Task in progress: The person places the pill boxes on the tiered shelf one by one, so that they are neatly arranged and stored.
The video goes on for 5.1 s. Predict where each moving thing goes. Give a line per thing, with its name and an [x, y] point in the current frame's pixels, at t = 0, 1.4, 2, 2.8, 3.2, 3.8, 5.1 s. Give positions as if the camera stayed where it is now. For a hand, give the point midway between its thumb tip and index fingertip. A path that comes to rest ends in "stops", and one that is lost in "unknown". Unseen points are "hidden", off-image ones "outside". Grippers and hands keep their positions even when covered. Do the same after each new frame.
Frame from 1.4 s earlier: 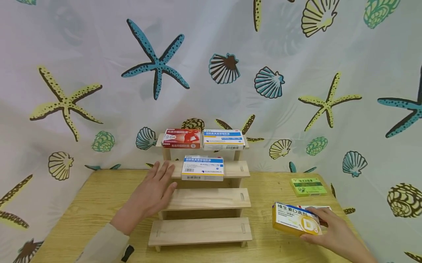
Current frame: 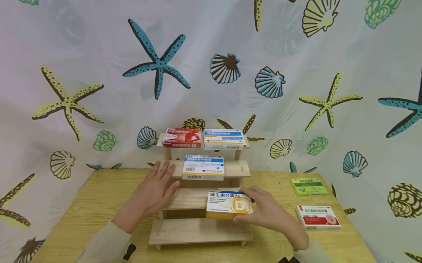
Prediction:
white and orange vitamin D box: [229, 204] [208, 199] [204, 198] stops
right hand: [222, 197] [204, 191] [201, 191] [199, 190] [206, 190] [240, 188] [297, 204]

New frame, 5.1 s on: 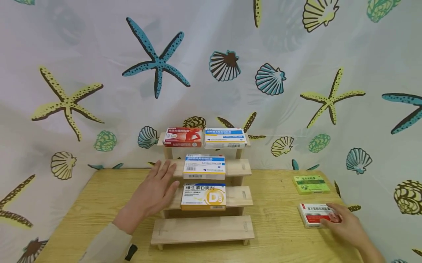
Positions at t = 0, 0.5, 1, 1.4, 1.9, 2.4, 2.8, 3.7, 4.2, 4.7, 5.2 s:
white and red capsule box: [319, 215] [319, 215] [321, 214] [321, 217] [319, 222] [310, 222] [298, 221] [262, 237] [228, 244] [201, 244] [185, 240]
right hand: [299, 203] [301, 202] [299, 201] [301, 206] [303, 213] [296, 214] [283, 214] [251, 226] [221, 230] [196, 230] [185, 227]

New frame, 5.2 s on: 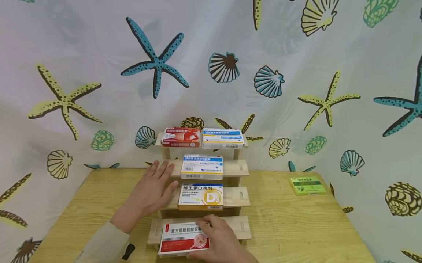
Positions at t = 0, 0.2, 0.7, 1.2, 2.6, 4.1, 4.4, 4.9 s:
right hand: [183, 226] [181, 225] [177, 223] [176, 223] [254, 201] [291, 180] stops

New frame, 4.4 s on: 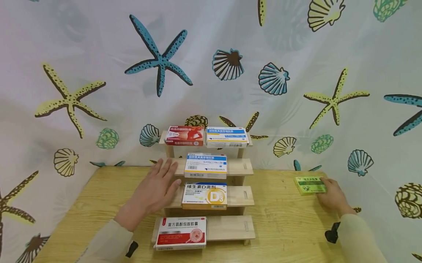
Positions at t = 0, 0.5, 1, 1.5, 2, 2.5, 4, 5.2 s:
green pill box: [311, 185] [311, 184] [306, 184] [302, 185] [300, 186] [296, 190] [281, 223] [241, 230]
right hand: [298, 180] [297, 182] [293, 181] [292, 182] [289, 185] [285, 187] [270, 215] [235, 219]

